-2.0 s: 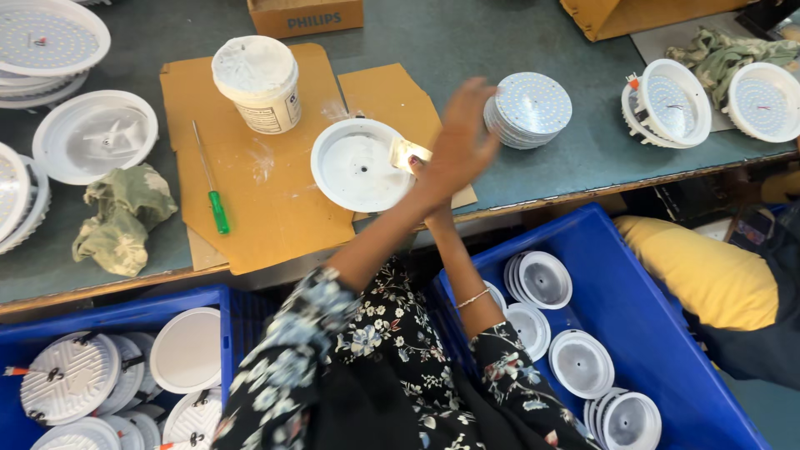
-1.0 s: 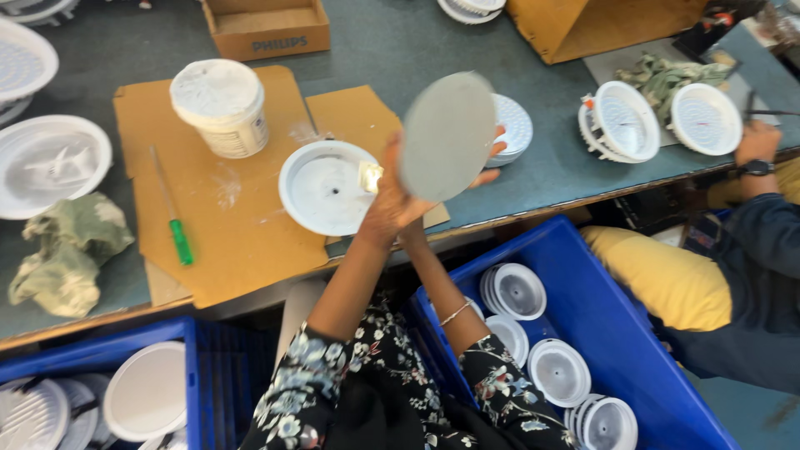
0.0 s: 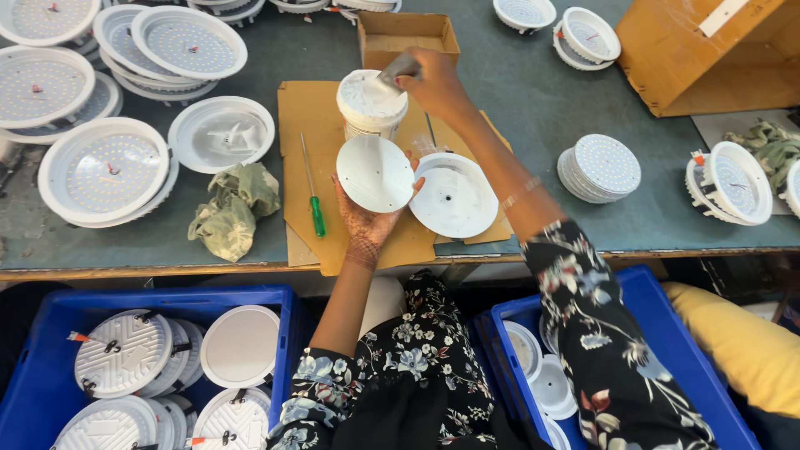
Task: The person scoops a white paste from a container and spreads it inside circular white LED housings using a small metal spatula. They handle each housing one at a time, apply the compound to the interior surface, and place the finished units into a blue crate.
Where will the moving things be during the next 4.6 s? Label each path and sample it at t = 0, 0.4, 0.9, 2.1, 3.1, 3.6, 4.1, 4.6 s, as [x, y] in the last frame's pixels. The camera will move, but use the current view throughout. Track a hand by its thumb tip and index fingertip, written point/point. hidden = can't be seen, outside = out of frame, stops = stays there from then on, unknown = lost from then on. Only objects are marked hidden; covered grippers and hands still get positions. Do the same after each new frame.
small metal spatula: [399, 71] [365, 89] [366, 70] [476, 167] [464, 244] [510, 235] [530, 236] [519, 237]
round LED circuit plate: [375, 174] [373, 172] [373, 172] [429, 214] [462, 236] [480, 250] [480, 254] [492, 256]
left hand: [328, 175]/[381, 145] [327, 172]/[380, 146] [327, 172]/[378, 146] [370, 211]/[435, 181] [423, 234]/[460, 214] [468, 241]/[475, 219] [462, 240]/[476, 226] [488, 253]/[486, 221]
right hand: [395, 78]/[401, 55] [363, 103]/[360, 81] [356, 80]/[368, 46] [485, 174]/[472, 164] [477, 276]/[466, 248] [502, 240]/[500, 223] [517, 239]/[518, 231] [513, 238]/[513, 236]

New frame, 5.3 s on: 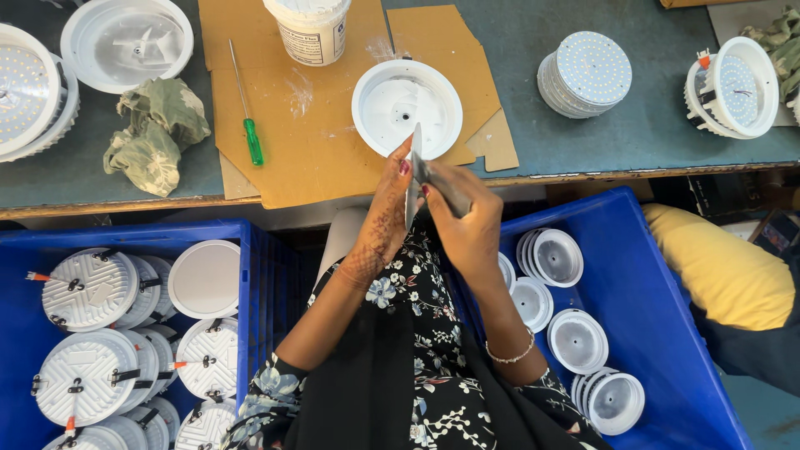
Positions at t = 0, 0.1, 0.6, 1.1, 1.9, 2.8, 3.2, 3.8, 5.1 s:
small metal spatula: [444, 190] [441, 195] [433, 197] [424, 193] [442, 182] [442, 220] [447, 226] [453, 157] [527, 104]
round LED circuit plate: [414, 176] [411, 174] [411, 170] [415, 179] [413, 175] [409, 168] [399, 168] [409, 170] [417, 110]
left hand: [403, 163]/[413, 140] [394, 153]/[416, 141] [382, 138]/[420, 140] [378, 144]/[429, 145] [371, 146]/[417, 141] [355, 138]/[416, 128] [343, 141]/[409, 124] [379, 163]/[404, 132] [448, 142]/[430, 96]
right hand: [429, 189]/[429, 166] [429, 192]/[425, 168] [428, 191]/[415, 171] [428, 194]/[413, 177] [446, 187]/[436, 170] [449, 214]/[434, 198] [451, 219]/[437, 204] [444, 162]/[451, 156] [528, 106]/[524, 104]

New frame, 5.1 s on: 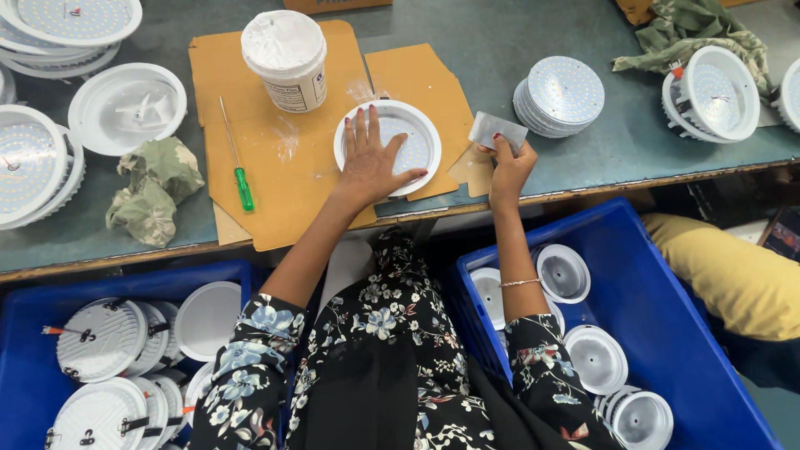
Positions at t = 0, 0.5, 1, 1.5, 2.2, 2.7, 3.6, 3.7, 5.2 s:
small metal spatula: [498, 132] [496, 132] [497, 131] [496, 129] [561, 281] [528, 308] [627, 295] [588, 245] [240, 40]
round white LED housing: [388, 148] [389, 146] [418, 88] hidden hidden hidden hidden hidden outside
round LED circuit plate: [392, 148] [390, 145] [420, 88] hidden hidden hidden hidden hidden outside
round white LED housing: [489, 295] [489, 295] [489, 295] [489, 295] [489, 295] [492, 296] [598, 273] [557, 221] [404, 152]
left hand: [424, 175]/[404, 133] [358, 146]/[325, 125] [388, 101]/[380, 83] [433, 53]/[412, 29] [398, 159]/[401, 156] [406, 160]/[408, 158] [329, 135]/[346, 121] [333, 135]/[356, 119] [328, 159]/[331, 115]
right hand: [499, 134]/[495, 133] [496, 132]/[492, 132] [496, 130]/[490, 130] [496, 130]/[492, 130] [571, 285]/[567, 279] [528, 298]/[526, 297] [624, 298]/[623, 293] [589, 247]/[588, 239] [237, 39]/[231, 18]

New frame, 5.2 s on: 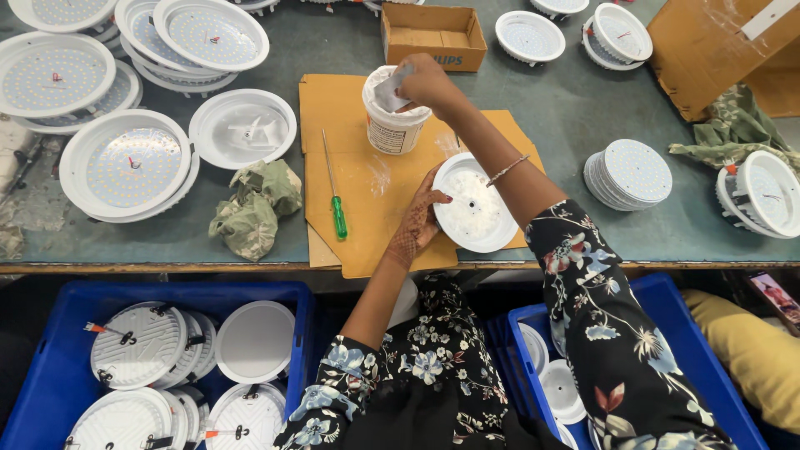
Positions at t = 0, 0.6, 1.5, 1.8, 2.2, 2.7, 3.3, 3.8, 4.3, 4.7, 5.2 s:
small metal spatula: [392, 90] [399, 79] [422, 75] [442, 74] [518, 142] [484, 197] [510, 183] [487, 167] [467, 209] [490, 237] [501, 214]
left hand: [447, 202]/[448, 163] [448, 202]/[448, 164] [446, 202]/[448, 164] [446, 201]/[448, 164] [438, 174]/[450, 161] [448, 193]/[453, 162] [454, 191]/[464, 160] [452, 191]/[463, 158] [446, 188]/[459, 160] [449, 189]/[460, 163] [453, 188]/[462, 164]
right hand: [392, 90]/[389, 71] [402, 69]/[398, 52] [422, 75]/[418, 60] [444, 77]/[439, 61] [526, 152]/[516, 137] [493, 226]/[483, 199] [512, 179]/[518, 190] [484, 175]/[491, 172] [483, 218]/[460, 204] [510, 244]/[485, 236] [515, 219]/[506, 210]

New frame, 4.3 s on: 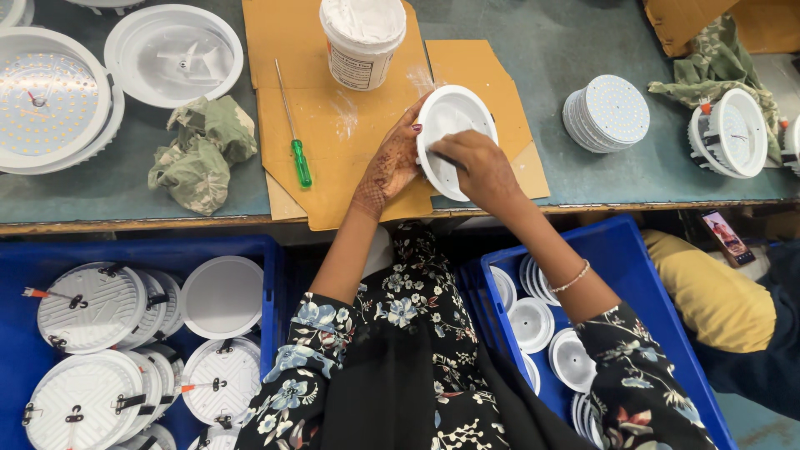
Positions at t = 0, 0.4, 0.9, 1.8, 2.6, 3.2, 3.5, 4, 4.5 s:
small metal spatula: [442, 153] [466, 182] [477, 157] [473, 146] [473, 161] [446, 115] [479, 120] [441, 160] [477, 133]
right hand: [459, 162]/[434, 147] [487, 189]/[461, 182] [492, 162]/[483, 152] [488, 145]/[479, 138] [476, 169]/[476, 161] [439, 120]/[447, 117] [469, 128]/[476, 125] [449, 169]/[428, 152] [474, 133]/[460, 123]

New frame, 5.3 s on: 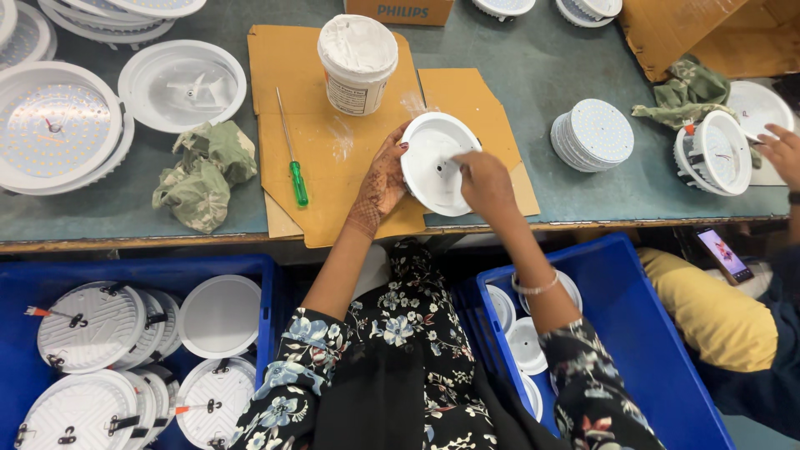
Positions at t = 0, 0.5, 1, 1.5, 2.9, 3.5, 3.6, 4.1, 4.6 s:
small metal spatula: [452, 166] [460, 153] [486, 164] [459, 194] [492, 146] [504, 149] stops
round LED circuit plate: [601, 131] [601, 131] [601, 131] [601, 131] [601, 131] [604, 127] [604, 127] [639, 89] [357, 127]
left hand: [405, 146]/[414, 123] [404, 144]/[413, 124] [405, 146]/[415, 126] [407, 144]/[414, 125] [576, 151]/[578, 116] [647, 151]/[655, 69] [645, 156]/[641, 73] [654, 75]/[660, 67] [305, 129]/[370, 92]
right hand: [463, 167]/[455, 159] [458, 156]/[444, 146] [483, 173]/[476, 163] [463, 201]/[461, 191] [497, 154]/[493, 149] [501, 150]/[496, 145] [502, 153]/[498, 147] [502, 158]/[506, 146] [501, 148]/[500, 143]

